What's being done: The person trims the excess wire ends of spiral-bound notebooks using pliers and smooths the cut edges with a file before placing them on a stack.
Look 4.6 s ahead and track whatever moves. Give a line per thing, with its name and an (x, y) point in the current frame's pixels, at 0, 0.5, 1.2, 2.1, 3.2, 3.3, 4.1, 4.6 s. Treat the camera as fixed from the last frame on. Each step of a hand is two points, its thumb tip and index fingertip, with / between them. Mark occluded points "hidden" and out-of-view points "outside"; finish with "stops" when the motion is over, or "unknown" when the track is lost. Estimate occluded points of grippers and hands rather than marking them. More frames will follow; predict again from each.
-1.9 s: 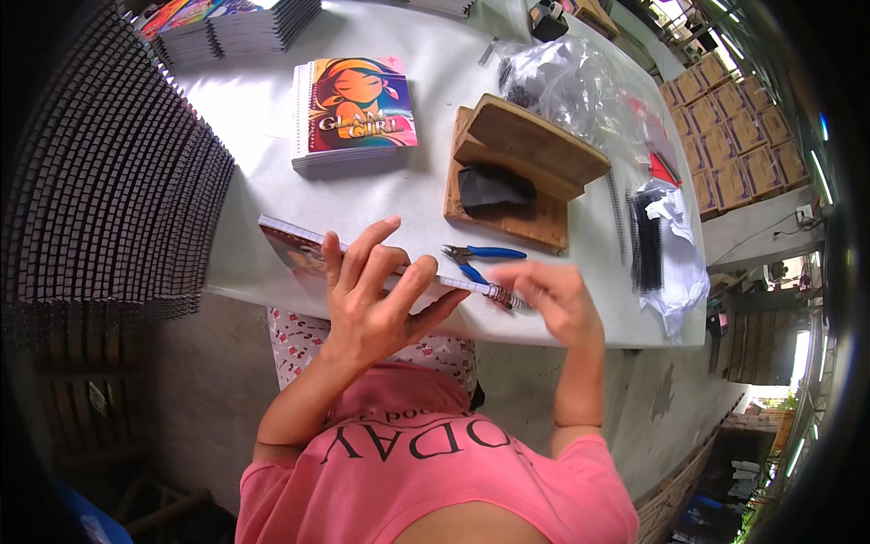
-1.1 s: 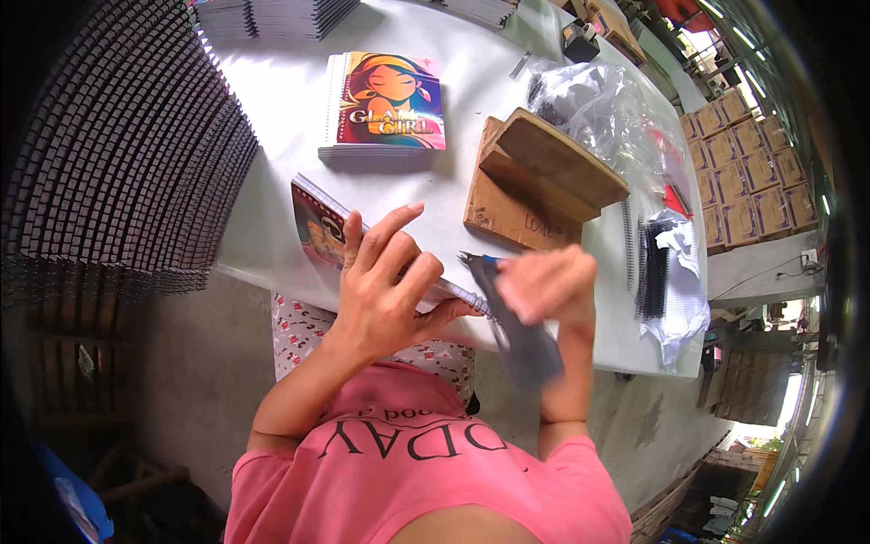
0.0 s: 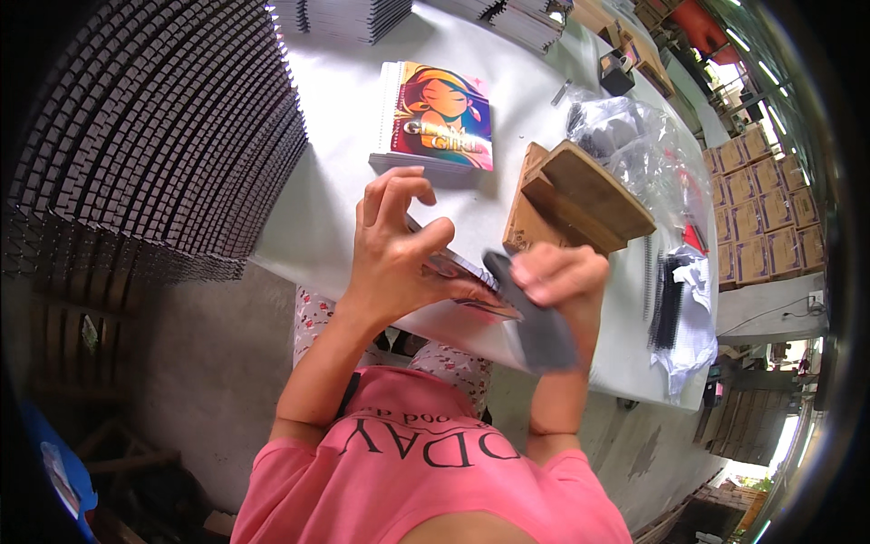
Glam Girl notebook: (455, 272) (470, 276) (480, 281) (437, 248) (430, 181) (431, 181) (527, 260) (592, 15)
black rubber pad: (533, 316) (469, 225) (438, 213) (564, 229) (567, 236) stops
blue-handled cutting pliers: (535, 296) (535, 296) (535, 296) (535, 296) (411, 314) (412, 310) (515, 293) (515, 293)
black spiral binding coil: (533, 322) (511, 288) (488, 266) (444, 209) (442, 183) (445, 183) (563, 216) hidden
left hand: (479, 287)/(432, 246) (467, 274)/(427, 224) (465, 279)/(396, 193) (384, 205)/(376, 202) (385, 239)/(385, 215) (379, 232)/(374, 201) (320, 294)/(318, 230) unknown
right hand: (530, 298)/(534, 293) (505, 241)/(494, 227) (478, 234)/(461, 211) (571, 271)/(579, 244) (441, 307)/(404, 267) (435, 310)/(415, 257) (593, 243)/(584, 196) outside

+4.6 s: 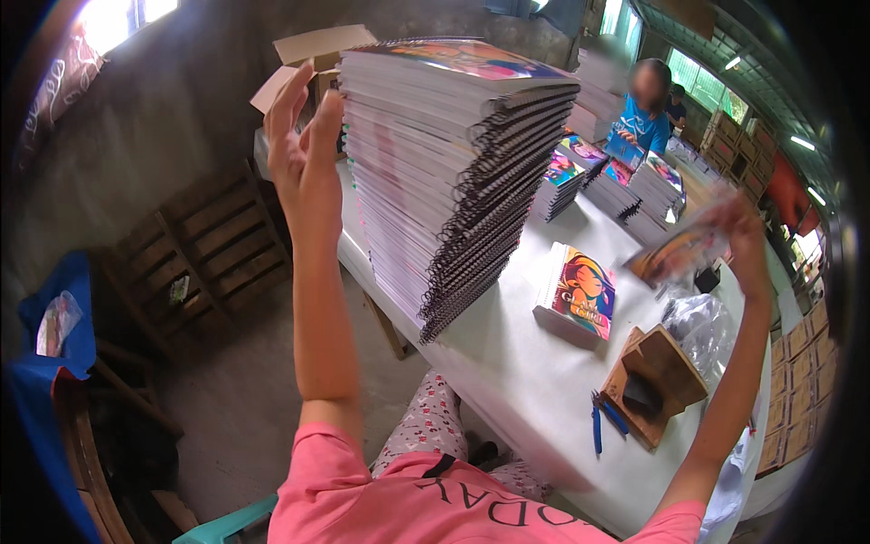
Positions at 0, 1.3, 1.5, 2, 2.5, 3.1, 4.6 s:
Glam Girl notebook: (684, 242) (459, 54) (458, 57) (470, 62) hidden hidden hidden
Glam Girl notebook: (583, 291) (583, 291) (583, 291) (583, 291) (582, 284) (587, 286) (557, 390)
left hand: (332, 100)/(310, 71) (340, 51)/(360, 40) (337, 50)/(357, 40) (549, 370)/(552, 317) (571, 312)/(545, 282) (569, 317)/(546, 279) (522, 379)/(520, 358)
right hand: (723, 211)/(716, 195) (569, 56)/(551, 50) (560, 54)/(546, 48) (621, 273)/(623, 277) (598, 298)/(611, 293) (599, 298)/(612, 289) (574, 423)/(597, 399)

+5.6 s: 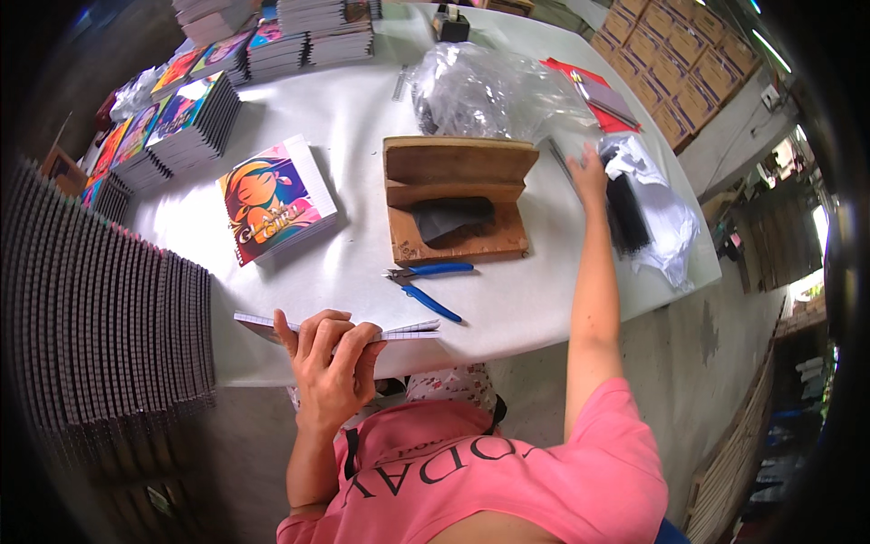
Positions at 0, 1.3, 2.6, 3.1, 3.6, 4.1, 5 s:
Glam Girl notebook: (347, 330) (291, 348) (247, 366) (218, 389) (231, 409) (238, 401) (237, 360)
black rubber pad: (451, 219) (451, 219) (453, 342) (336, 356) (290, 310) (312, 327) (416, 231)
black spiral binding coil: (563, 163) (423, 326) (411, 348) (401, 370) (375, 346) (345, 341) (247, 314)
left hand: (368, 342)/(367, 332) (377, 331)/(362, 304) (395, 339)/(338, 323) (369, 336)/(298, 302) (361, 331)/(295, 319) (350, 324)/(277, 293) (245, 320)/(240, 323)
right hand: (567, 159)/(575, 143) (449, 332)/(433, 313) (438, 320)/(429, 312) (395, 305)/(370, 298) (374, 285)/(365, 277) (373, 286)/(345, 279) (481, 239)/(459, 225)

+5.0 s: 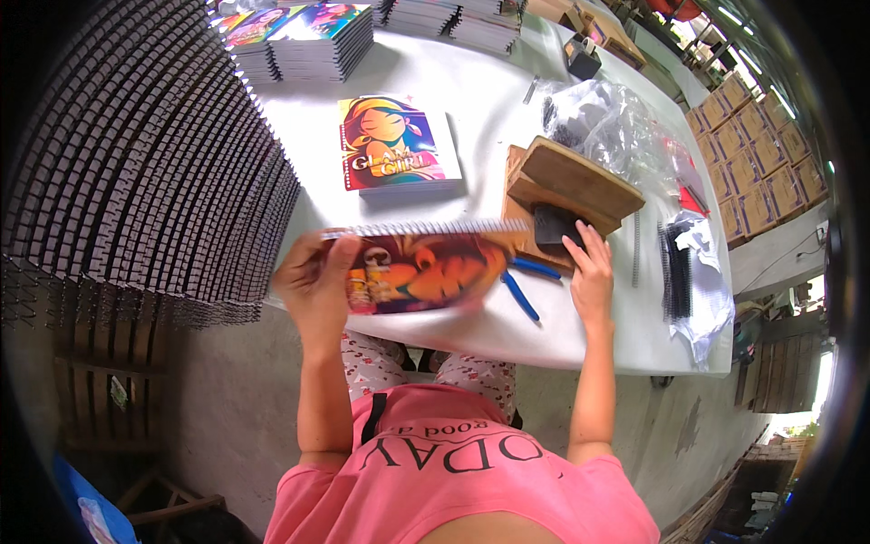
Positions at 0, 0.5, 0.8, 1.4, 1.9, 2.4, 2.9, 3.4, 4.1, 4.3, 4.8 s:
Glam Girl notebook: (421, 269) (419, 225) (422, 217) (428, 213) (500, 256) (507, 188) hidden hidden hidden hidden hidden
Glam Girl notebook: (391, 141) (391, 141) (391, 141) (391, 141) (391, 141) (391, 141) (391, 141) (391, 141) (377, 139) (407, 135) (441, 108)
blue-handled cutting pliers: (523, 280) (483, 295) (450, 312) (419, 320) (479, 303) (510, 294) stops
black spiral binding coil: (424, 228) (430, 219) (427, 210) (434, 207) (489, 184) (470, 112) (302, 29) hidden hidden hidden hidden
left hand: (365, 237)/(356, 238) (377, 262)/(363, 236) (381, 263)/(369, 237) (375, 263)/(348, 236) (369, 249)/(334, 206) (288, 402)/(196, 377) unknown
right hand: (579, 259)/(566, 238) (485, 315)/(498, 294) (445, 333)/(446, 283) (437, 340)/(419, 293) (572, 291)/(553, 243) (593, 199)/(612, 153) unknown

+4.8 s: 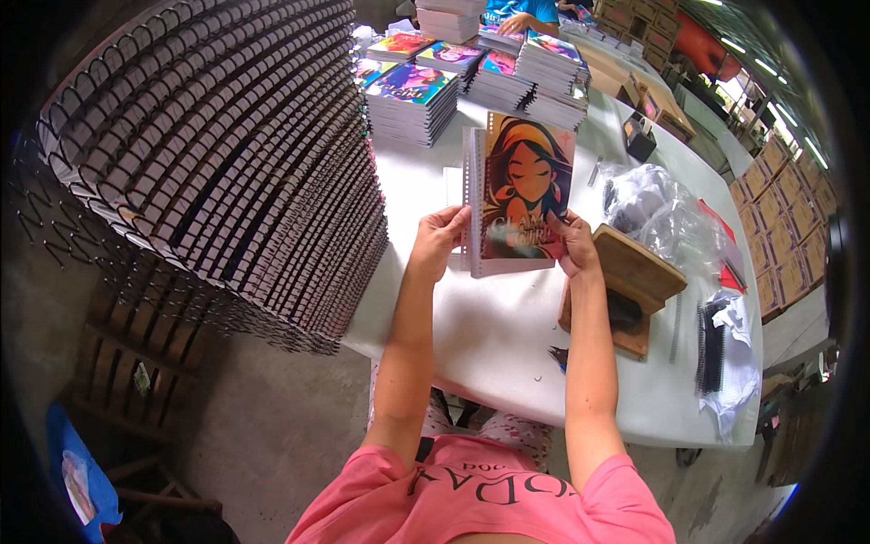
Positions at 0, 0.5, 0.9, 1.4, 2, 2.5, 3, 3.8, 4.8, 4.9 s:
Glam Girl notebook: (522, 190) (525, 197) (555, 201) (505, 350) (522, 365) (507, 348) (512, 344) (504, 347) (493, 340) (489, 337)
black rubber pad: (623, 310) (623, 310) (623, 310) (623, 310) (623, 310) (623, 310) (623, 310) (623, 310) (623, 351) (603, 404)
black spiral binding coil: (676, 326) (676, 326) (676, 326) (676, 326) (676, 326) (684, 317) (601, 364) (613, 386) (599, 397) (598, 393)
left hand: (469, 212)/(473, 210) (469, 221)/(448, 216) (486, 251)/(430, 217) (486, 361)/(428, 284) (552, 373)/(558, 359) (535, 363)/(550, 340) (556, 366)/(560, 330) (572, 380)/(571, 338) (559, 377)/(533, 356) (556, 377)/(535, 347)
right hand: (549, 215)/(547, 208) (549, 211)/(551, 207) (562, 262)/(587, 234) (534, 379)/(545, 353) (610, 383)/(617, 359) (681, 304)/(683, 298) (607, 365)/(606, 350) (595, 386)/(600, 364) (610, 374)/(613, 364) (594, 375)/(596, 367)

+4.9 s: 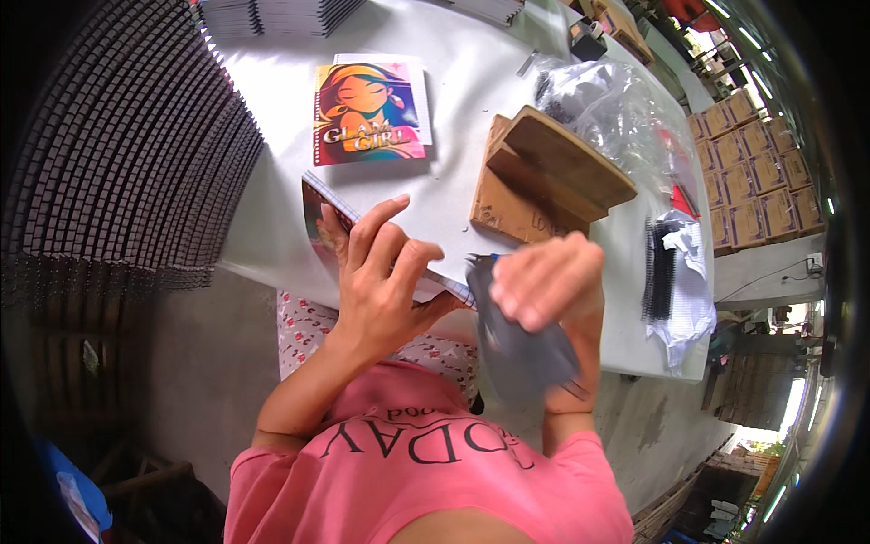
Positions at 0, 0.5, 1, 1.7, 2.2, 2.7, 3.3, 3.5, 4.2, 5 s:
Glam Girl notebook: (367, 245) (378, 249) (412, 264) (415, 264) (418, 258) (366, 172) (357, 178) (361, 171) (422, 228) hidden
black rubber pad: (523, 343) (457, 213) (527, 236) (439, 237) (514, 190) (549, 216) stops
blue-handled cutting pliers: (512, 273) (512, 273) (512, 273) (512, 273) (512, 273) (496, 282) (381, 267) (364, 283) (513, 278) (513, 278)
black spiral binding coil: (525, 317) (519, 292) (502, 274) (480, 266) (439, 240) (395, 176) (401, 168) (404, 167) (434, 159) hidden
left hand: (466, 296)/(431, 257) (449, 286)/(399, 211) (417, 260)/(361, 213) (413, 250)/(326, 177) (362, 209)/(344, 201) (347, 230)/(331, 196) (338, 233)/(338, 198) (341, 239)/(341, 203) (287, 208)/(255, 149) unknown
right hand: (516, 296)/(517, 286) (500, 241)/(492, 223) (473, 238)/(463, 216) (431, 210)/(403, 192) (546, 219)/(524, 191) (489, 300)/(502, 265) (384, 302)/(367, 259) (379, 309)/(360, 262) (503, 265)/(551, 210) unknown

